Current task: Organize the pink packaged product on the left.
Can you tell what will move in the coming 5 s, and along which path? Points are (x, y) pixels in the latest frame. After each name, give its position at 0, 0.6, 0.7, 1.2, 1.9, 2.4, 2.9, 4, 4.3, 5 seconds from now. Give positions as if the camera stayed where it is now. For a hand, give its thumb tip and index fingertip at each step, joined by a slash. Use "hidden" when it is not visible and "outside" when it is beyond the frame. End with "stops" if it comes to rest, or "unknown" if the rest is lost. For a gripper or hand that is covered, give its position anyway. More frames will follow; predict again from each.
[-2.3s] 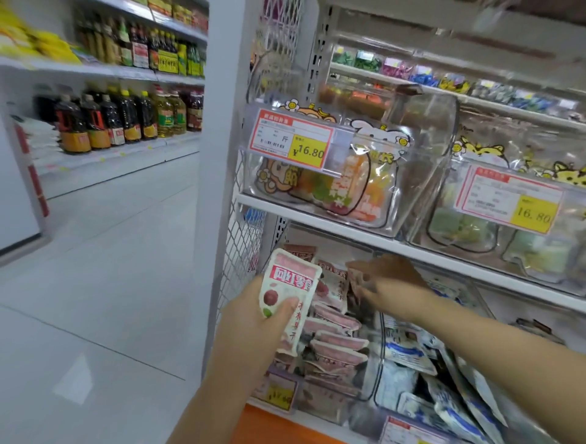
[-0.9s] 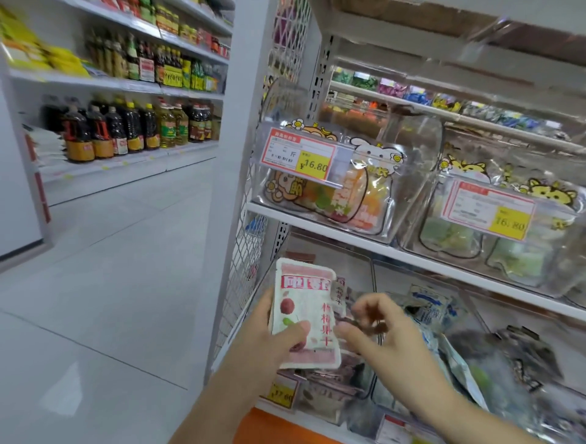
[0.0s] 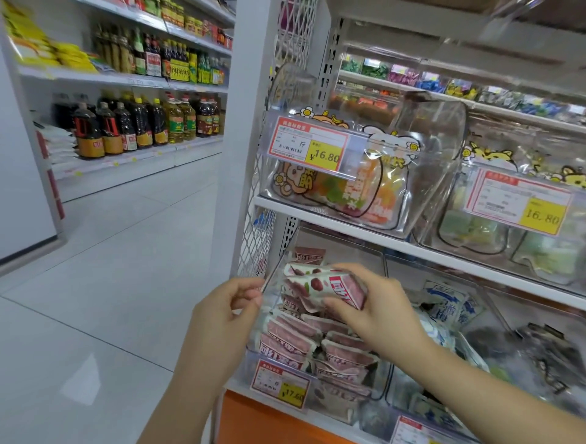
small stack of pink snack packets: (325, 287) (303, 290) (299, 290) (306, 302) (295, 292) (299, 287) (297, 300) (303, 301) (301, 302) (294, 298)
left hand: (261, 294)/(269, 278) (257, 290)/(266, 277) (258, 289)/(267, 276) (253, 283)/(263, 270) (268, 292)/(283, 276) (268, 289)/(281, 273) (262, 288)/(275, 274) (286, 295)/(304, 279) (298, 301)/(311, 284) (292, 305)/(312, 290)
right hand: (319, 299)/(321, 268) (301, 291)/(295, 261) (297, 291)/(295, 267) (299, 311)/(287, 282) (301, 293)/(294, 281) (298, 289)/(291, 249) (301, 312)/(293, 294) (313, 291)/(307, 280) (304, 297)/(294, 287) (306, 293)/(312, 295)

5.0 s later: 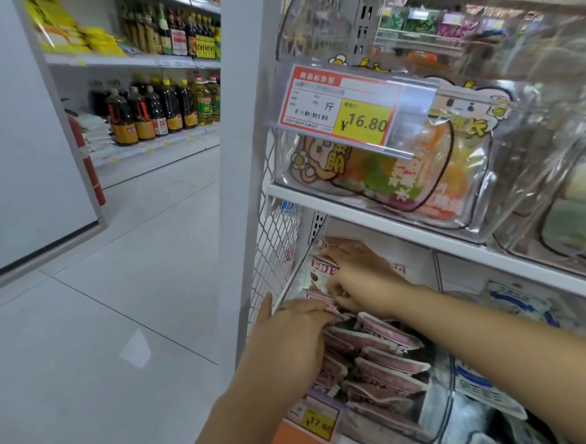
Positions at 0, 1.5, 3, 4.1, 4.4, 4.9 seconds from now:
small stack of pink snack packets: (322, 303) (311, 319) (307, 319) (302, 332) (315, 330) hidden
left hand: (319, 315)/(344, 296) (281, 304)/(310, 293) (302, 349)/(322, 328) (294, 327)/(305, 321) (288, 326)/(313, 323) (341, 316)/(335, 285)
right hand: (337, 295)/(344, 299) (325, 319)/(328, 323) (325, 319)/(332, 329) (292, 322)/(315, 326) (338, 301)/(323, 298) (391, 323)/(372, 324)

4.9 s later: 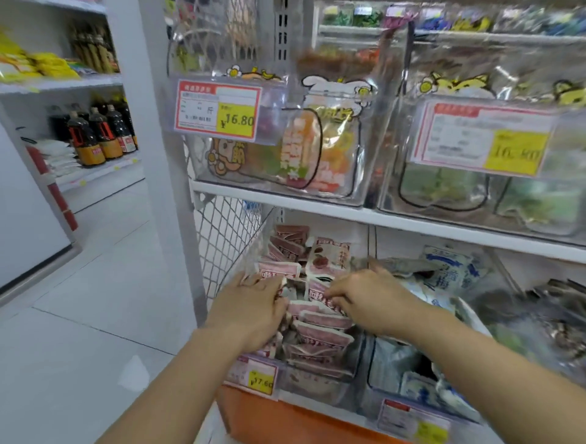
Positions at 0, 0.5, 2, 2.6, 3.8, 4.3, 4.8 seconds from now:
bunch of pink and white snack packets: (328, 259) (328, 259) (328, 259) (328, 260) (422, 284) (403, 287) (419, 286)
pink and white bayberry packet: hidden hidden hidden hidden (337, 255) (368, 275) hidden
left hand: (286, 290)/(284, 266) (301, 284)/(301, 280) (326, 292)/(339, 291) (315, 252)/(340, 239) (342, 267)/(315, 246) (367, 272)/(374, 265) (330, 245)/(335, 241)
right hand: (330, 290)/(317, 294) (342, 283)/(328, 269) (358, 279)/(347, 268) (347, 280)/(348, 236) (439, 265)/(431, 261) (426, 273)/(403, 273) (440, 265)/(428, 259)

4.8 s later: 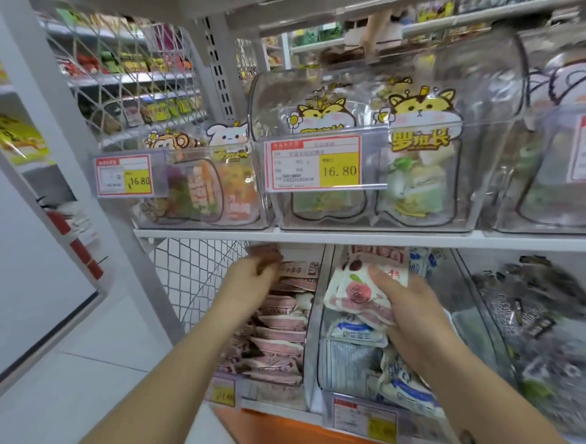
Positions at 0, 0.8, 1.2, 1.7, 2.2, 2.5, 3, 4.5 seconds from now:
bunch of pink and white snack packets: (371, 286) (364, 283) (345, 298) (340, 311) (363, 284) (361, 282) (361, 281) (352, 285)
pink and white bayberry packet: (299, 271) (299, 264) (270, 276) (293, 297) hidden hidden hidden hidden
left hand: (275, 262)/(284, 256) (281, 250)/(274, 253) (270, 298)/(264, 279) (273, 298)/(301, 292) (265, 271)/(275, 267) (300, 294)/(301, 265) (294, 269)/(305, 268) (268, 273)/(271, 255)
right hand: (361, 266)/(364, 260) (359, 268)/(365, 257) (344, 284)/(322, 282) (341, 296)/(309, 297) (361, 257)/(360, 263) (357, 255)/(365, 254) (348, 261)/(362, 260) (342, 268)/(350, 261)

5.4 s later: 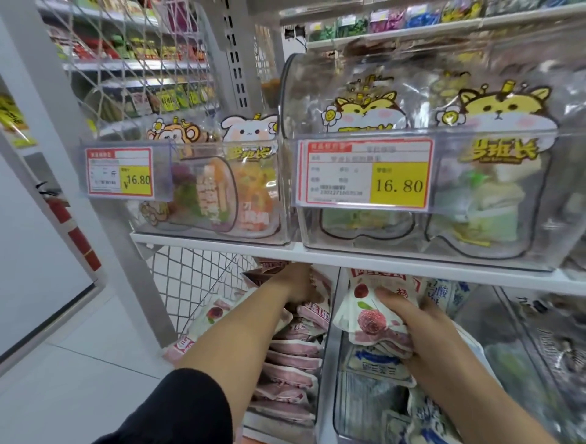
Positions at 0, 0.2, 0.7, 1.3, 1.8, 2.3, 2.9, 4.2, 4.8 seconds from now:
bunch of pink and white snack packets: (377, 308) (382, 307) (353, 353) (264, 327) (228, 371) (228, 401) (206, 348) (205, 298) (203, 298)
pink and white bayberry packet: (316, 300) (315, 290) (258, 334) (207, 334) (189, 390) (195, 399) hidden hidden hidden
left hand: (320, 297)/(320, 290) (323, 272)/(316, 283) (259, 311)/(253, 300) (213, 339)/(176, 297) (192, 352)/(188, 320) (199, 353)/(208, 350) (190, 355)/(205, 302) (223, 306)/(171, 256) (222, 306)/(163, 258)
right hand: (376, 296)/(375, 281) (376, 297)/(379, 283) (344, 356)/(337, 329) (243, 342)/(260, 320) (202, 420)/(238, 327) outside/(213, 371) (193, 364)/(206, 328) (310, 340)/(292, 329) (303, 251)/(311, 262)

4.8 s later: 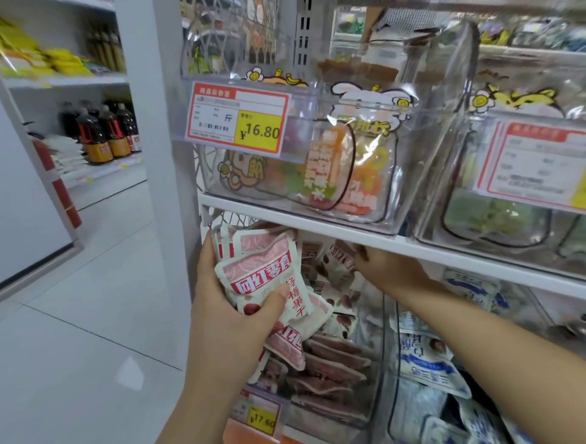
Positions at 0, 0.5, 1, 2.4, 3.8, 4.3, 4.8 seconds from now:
bunch of pink and white snack packets: (263, 279) (217, 298) (182, 305) (206, 281) (436, 312) (437, 318) (441, 317)
pink and white bayberry packet: (338, 264) (322, 297) (250, 268) (260, 266) (352, 274) (347, 286) (348, 285)
left hand: (282, 291)/(223, 229) (248, 317)/(161, 247) (221, 321)/(119, 253) (245, 311)/(154, 235) (375, 261)/(351, 260) (354, 304)/(341, 267) (344, 263)/(357, 267)
right hand: (351, 245)/(359, 257) (369, 266)/(365, 272) (307, 240)/(304, 240) (332, 309)/(344, 300) (432, 294)/(421, 288) (437, 302)/(414, 296) (441, 304)/(420, 292)

